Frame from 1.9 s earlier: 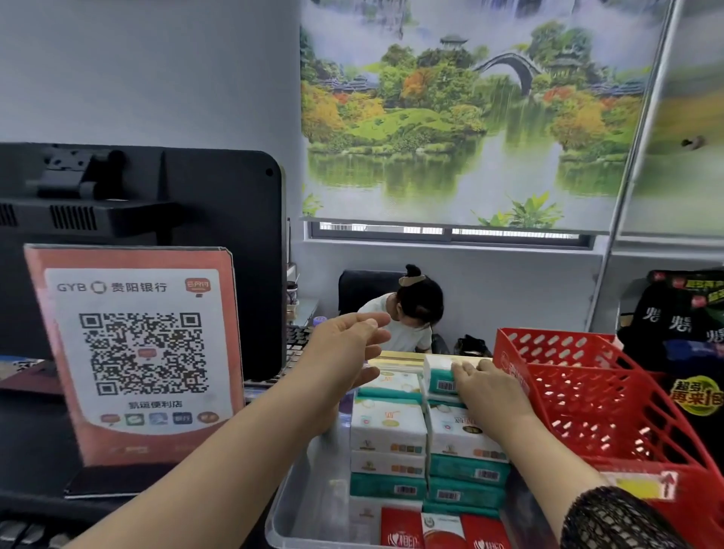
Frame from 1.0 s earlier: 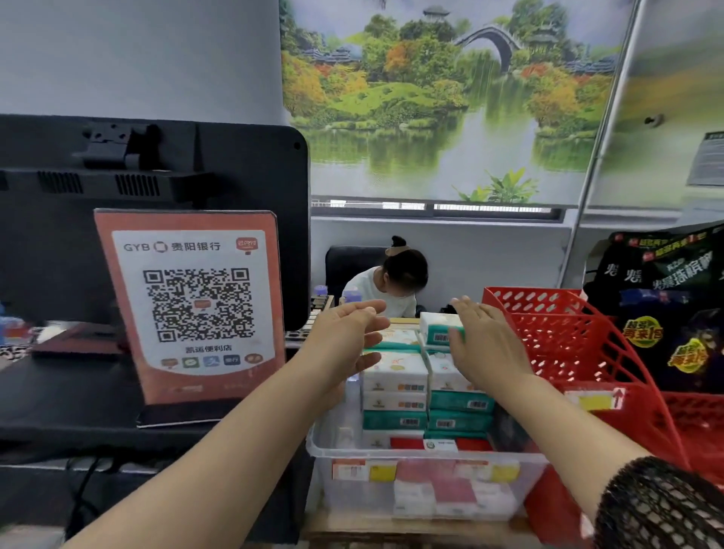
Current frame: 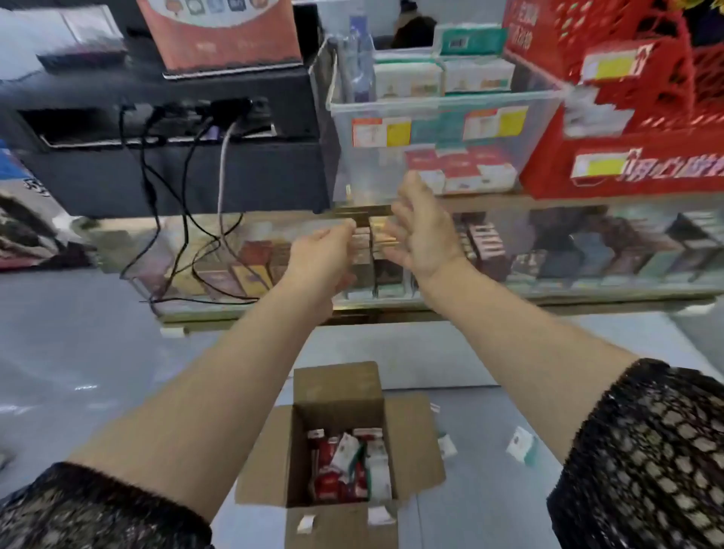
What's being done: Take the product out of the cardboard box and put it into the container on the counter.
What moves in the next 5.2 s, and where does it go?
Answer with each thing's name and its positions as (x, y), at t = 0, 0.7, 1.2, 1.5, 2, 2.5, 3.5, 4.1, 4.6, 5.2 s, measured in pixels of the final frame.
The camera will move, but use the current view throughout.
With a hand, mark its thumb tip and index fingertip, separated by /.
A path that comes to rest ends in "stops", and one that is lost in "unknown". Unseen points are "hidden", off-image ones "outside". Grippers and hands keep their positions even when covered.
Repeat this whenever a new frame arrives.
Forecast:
white and teal tissue pack: (346, 454) (346, 454) (347, 444) (349, 445) (341, 438) (336, 436) outside outside outside (402, 15)
left hand: (351, 220)/(356, 228) (335, 414)/(336, 420) (345, 441)/(337, 443) (350, 457)/(349, 460) (340, 448)/(342, 447) (342, 428)/(333, 412) (339, 57)/(357, 50) outside outside outside
right hand: (403, 158)/(381, 185) (356, 399)/(350, 405) (359, 411)/(353, 420) (362, 414)/(355, 422) (356, 407)/(351, 415) (349, 398)/(343, 414) (408, 47)/outside outside (410, 1)/outside (414, 34)/(398, 23)

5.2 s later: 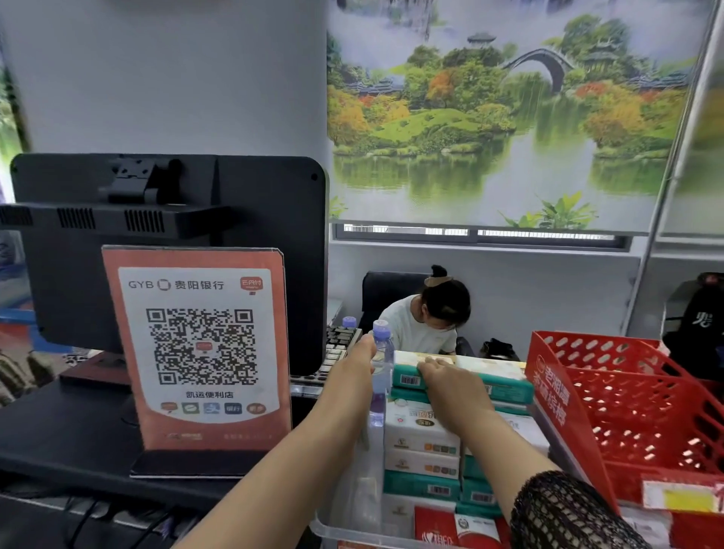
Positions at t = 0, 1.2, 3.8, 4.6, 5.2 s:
left hand: (373, 329)/(393, 350) (344, 383)/(372, 393) unknown
right hand: (432, 382)/(417, 364) (477, 376)/(455, 374) unknown

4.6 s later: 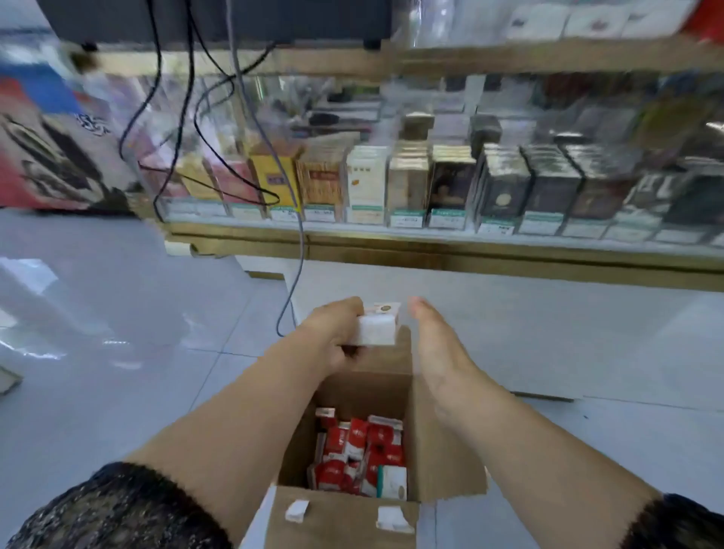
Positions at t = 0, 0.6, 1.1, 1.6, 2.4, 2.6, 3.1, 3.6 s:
white and teal tissue pack: (376, 324) hidden hidden outside outside outside outside outside

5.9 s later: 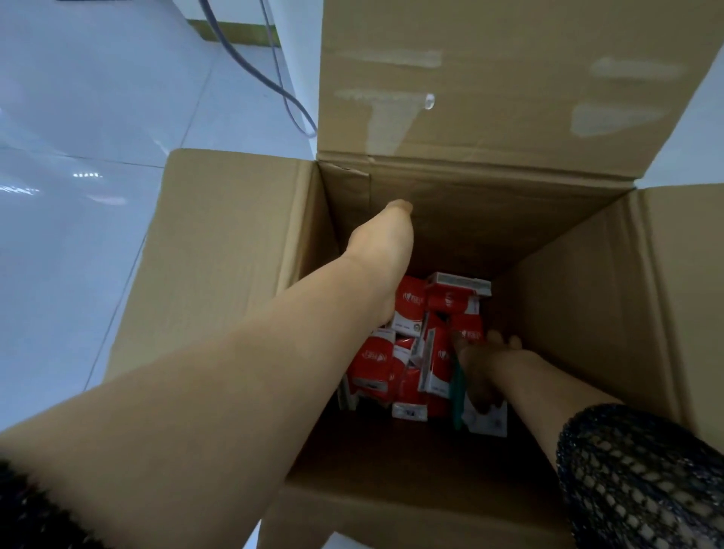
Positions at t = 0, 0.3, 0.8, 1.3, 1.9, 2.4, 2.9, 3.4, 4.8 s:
white and teal tissue pack: (480, 405) (477, 395) (528, 269) hidden hidden hidden hidden hidden hidden
left hand: (408, 209)/(402, 233) (408, 206)/(390, 231) outside/(382, 112) unknown
right hand: (469, 398)/(453, 325) (478, 384)/(468, 351) (569, 311)/(564, 234) unknown

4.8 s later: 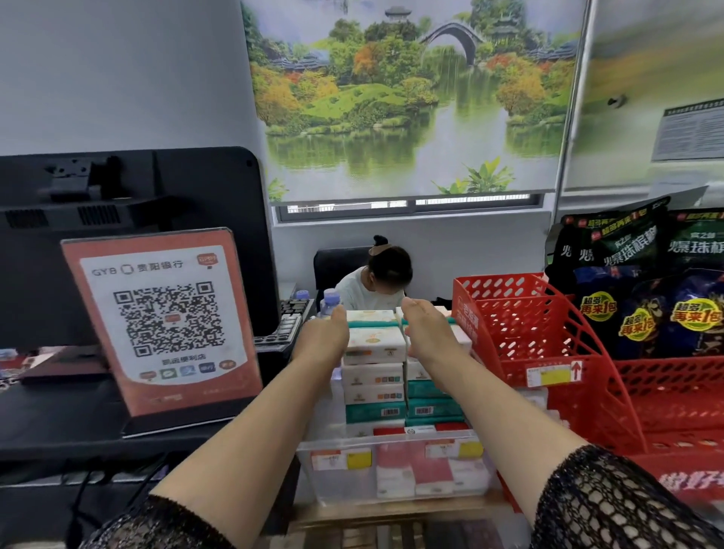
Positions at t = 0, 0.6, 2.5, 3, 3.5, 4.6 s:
left hand: (337, 304)/(331, 327) (280, 401)/(308, 404) unknown
right hand: (403, 298)/(395, 300) (330, 401)/(309, 410) unknown

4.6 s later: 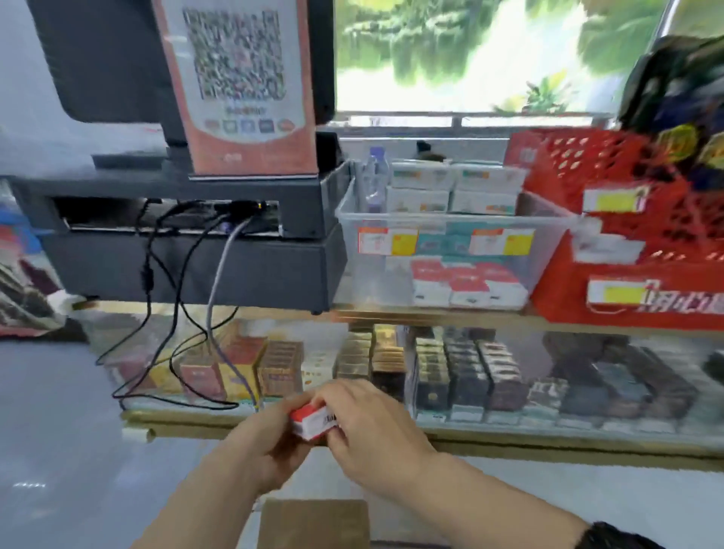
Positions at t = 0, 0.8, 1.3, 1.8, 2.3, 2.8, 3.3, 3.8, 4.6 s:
small red and white tissue pack: (316, 420) (436, 103) (471, 179) (503, 248) (502, 254) (505, 276) (505, 276) (505, 276) hidden
left hand: (316, 397)/(326, 411) (427, 82)/(434, 110) (466, 171)/(463, 178) (503, 239)/(488, 251) (487, 244)/(478, 247) (458, 183)/(460, 181) (363, 214)/(378, 204) (316, 450)/(327, 450) outside
right hand: (331, 416)/(310, 393) (522, 80)/(499, 24) (537, 65)/(532, 21) (541, 119)/(534, 89) (523, 139)/(520, 106) (506, 149)/(498, 119) (410, 216)/(402, 193) (364, 445)/(363, 409) outside

